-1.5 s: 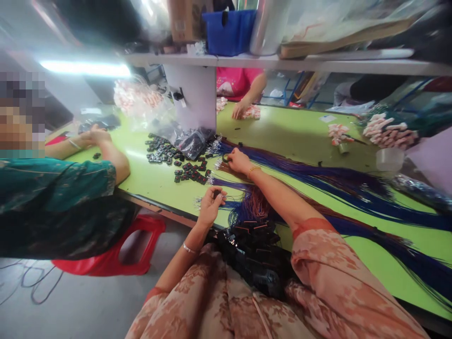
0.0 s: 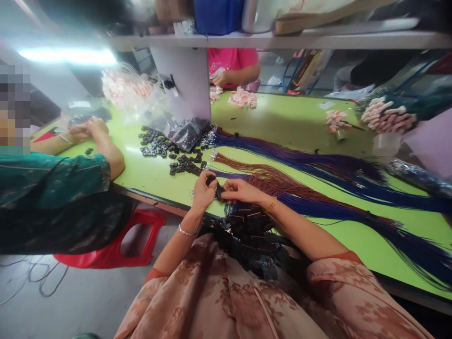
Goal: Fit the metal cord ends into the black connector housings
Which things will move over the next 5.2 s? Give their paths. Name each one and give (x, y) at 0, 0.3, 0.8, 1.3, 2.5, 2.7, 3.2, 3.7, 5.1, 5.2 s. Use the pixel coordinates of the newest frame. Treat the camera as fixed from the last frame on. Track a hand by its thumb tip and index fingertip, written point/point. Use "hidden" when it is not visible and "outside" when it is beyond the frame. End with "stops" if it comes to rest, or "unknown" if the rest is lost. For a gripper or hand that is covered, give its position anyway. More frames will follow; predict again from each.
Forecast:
black tape roll: (220, 192) (226, 184) (228, 177) (226, 176) (237, 200) (240, 202) (247, 193) (257, 179) (226, 154) (226, 154)
left hand: (217, 183)/(215, 177) (223, 182)/(220, 176) (228, 187)/(223, 181) (223, 183)/(218, 183) (229, 192)/(227, 196) (229, 192)/(228, 197) (234, 192)/(234, 197) (235, 186)/(234, 186) (200, 173)/(202, 171) (200, 174)/(203, 171)
right hand: (221, 196)/(226, 194) (225, 189)/(228, 180) (229, 185)/(223, 170) (232, 178)/(233, 169) (231, 193)/(236, 199) (233, 195)/(238, 199) (240, 197)/(246, 202) (256, 169)/(250, 170) (215, 187)/(216, 188) (215, 188)/(216, 189)

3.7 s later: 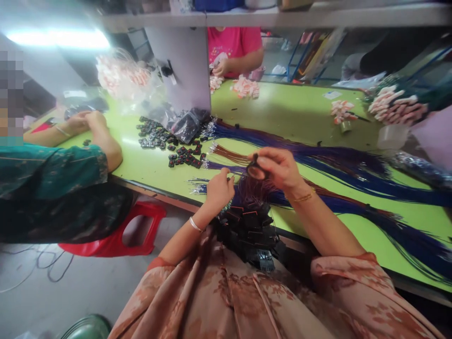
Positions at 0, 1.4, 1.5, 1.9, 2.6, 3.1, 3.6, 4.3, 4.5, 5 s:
black tape roll: (256, 170) (226, 145) stops
black connector housing: hidden hidden hidden (186, 162) (205, 173) stops
left hand: (234, 178)/(234, 178) (199, 165)/(201, 163) (199, 166)/(202, 163) (188, 168)/(191, 159) (203, 178)/(204, 167) (206, 179)/(205, 168) (207, 180)/(206, 169) (206, 178)/(205, 168) (205, 173)/(204, 167) (206, 172)/(206, 167)
right hand: (255, 160)/(250, 161) (214, 179)/(215, 180) (214, 180)/(215, 182) (214, 177)/(212, 177) (212, 176)/(215, 178) (212, 178)/(215, 181) (210, 179)/(211, 181) (219, 162)/(219, 164) (219, 160)/(218, 161) (211, 166)/(210, 168)

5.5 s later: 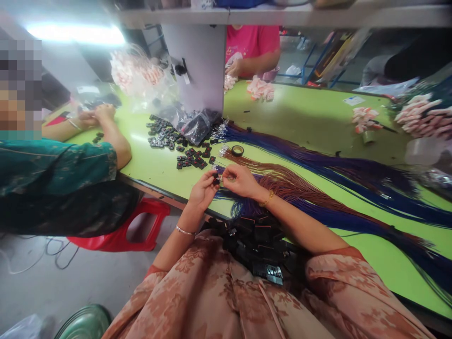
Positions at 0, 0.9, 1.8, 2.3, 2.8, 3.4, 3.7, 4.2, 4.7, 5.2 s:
black connector housing: hidden hidden hidden hidden hidden hidden hidden hidden (198, 167) (206, 176)
left hand: (214, 178)/(214, 172) (217, 179)/(215, 175) (219, 177)/(217, 175) (217, 178)/(215, 175) (217, 178)/(215, 174) (220, 179)/(217, 175) (227, 182)/(225, 178) (256, 206)/(260, 203) (199, 171)/(200, 167) (206, 175)/(205, 171)
right hand: (224, 180)/(225, 181) (222, 182)/(223, 183) (229, 159)/(229, 161) (222, 169)/(222, 173) (225, 178)/(227, 181) (225, 180)/(226, 183) (228, 176)/(229, 180) (218, 186)/(218, 187) (220, 181)/(218, 182) (215, 180)/(216, 183)

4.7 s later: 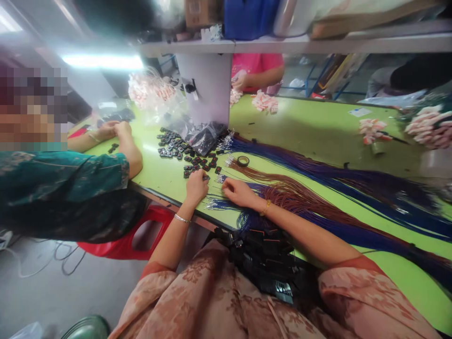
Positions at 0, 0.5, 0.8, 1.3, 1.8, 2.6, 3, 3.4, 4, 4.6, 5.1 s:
black connector housing: (205, 177) (213, 186) (214, 188) (217, 193) (212, 192) (218, 192) (220, 189) (221, 189) (222, 191) (225, 194) (225, 191)
left hand: (206, 181)/(207, 177) (212, 186)/(211, 181) (214, 189)/(213, 183) (218, 191)/(214, 188) (216, 192)/(212, 188) (219, 191)/(217, 186) (220, 189)/(218, 183) (220, 188)/(219, 183) (222, 190)/(220, 184) (225, 191)/(222, 188) (227, 188)/(224, 186)
right hand: (226, 191)/(224, 192) (221, 191)/(222, 193) (223, 192)/(225, 194) (222, 195)/(222, 197) (229, 178)/(228, 181) (231, 173)/(232, 172) (227, 179)/(227, 181) (229, 189)/(231, 191) (229, 191)/(229, 192) (229, 196)/(230, 198) (246, 170)/(246, 172)

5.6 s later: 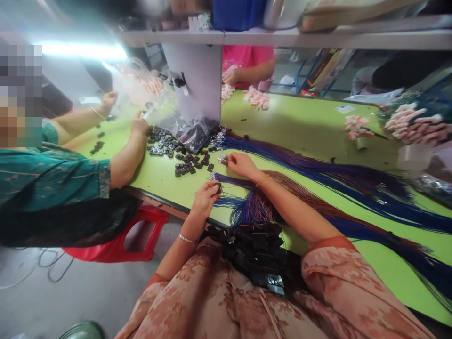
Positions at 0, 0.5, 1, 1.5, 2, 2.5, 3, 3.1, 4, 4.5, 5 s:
black connector housing: hidden hidden hidden hidden hidden (210, 168) (212, 167) (211, 169) (209, 178) (214, 184) (215, 184)
brown cord with metal tip: (226, 160) (222, 164) (224, 185) hidden hidden hidden hidden hidden hidden hidden hidden
left hand: (219, 186)/(217, 183) (218, 187)/(216, 183) (217, 187)/(215, 182) (221, 188)/(217, 184) (232, 196)/(232, 190) (235, 194)/(239, 188) (210, 169)/(209, 167) (207, 170)/(208, 166) (210, 178)/(208, 173) (215, 185)/(213, 178) (218, 187)/(214, 181)
right hand: (230, 162)/(229, 164) (223, 171)/(224, 174) (222, 186)/(228, 190) (224, 188)/(225, 191) (228, 184)/(229, 189) (221, 190)/(221, 190) stops

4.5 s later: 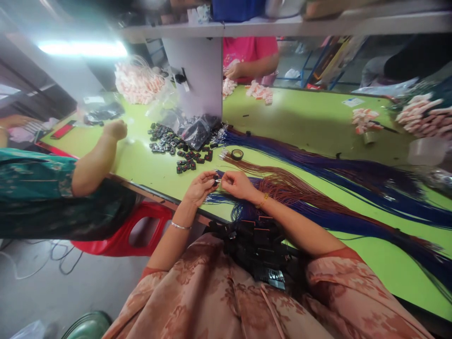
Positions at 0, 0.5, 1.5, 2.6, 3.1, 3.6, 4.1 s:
right hand: (224, 185)/(225, 187) (222, 184)/(223, 188) (231, 174)/(232, 175) (229, 170)/(230, 172) (224, 167)/(223, 168) (228, 180)/(231, 183) (228, 184)/(232, 188)

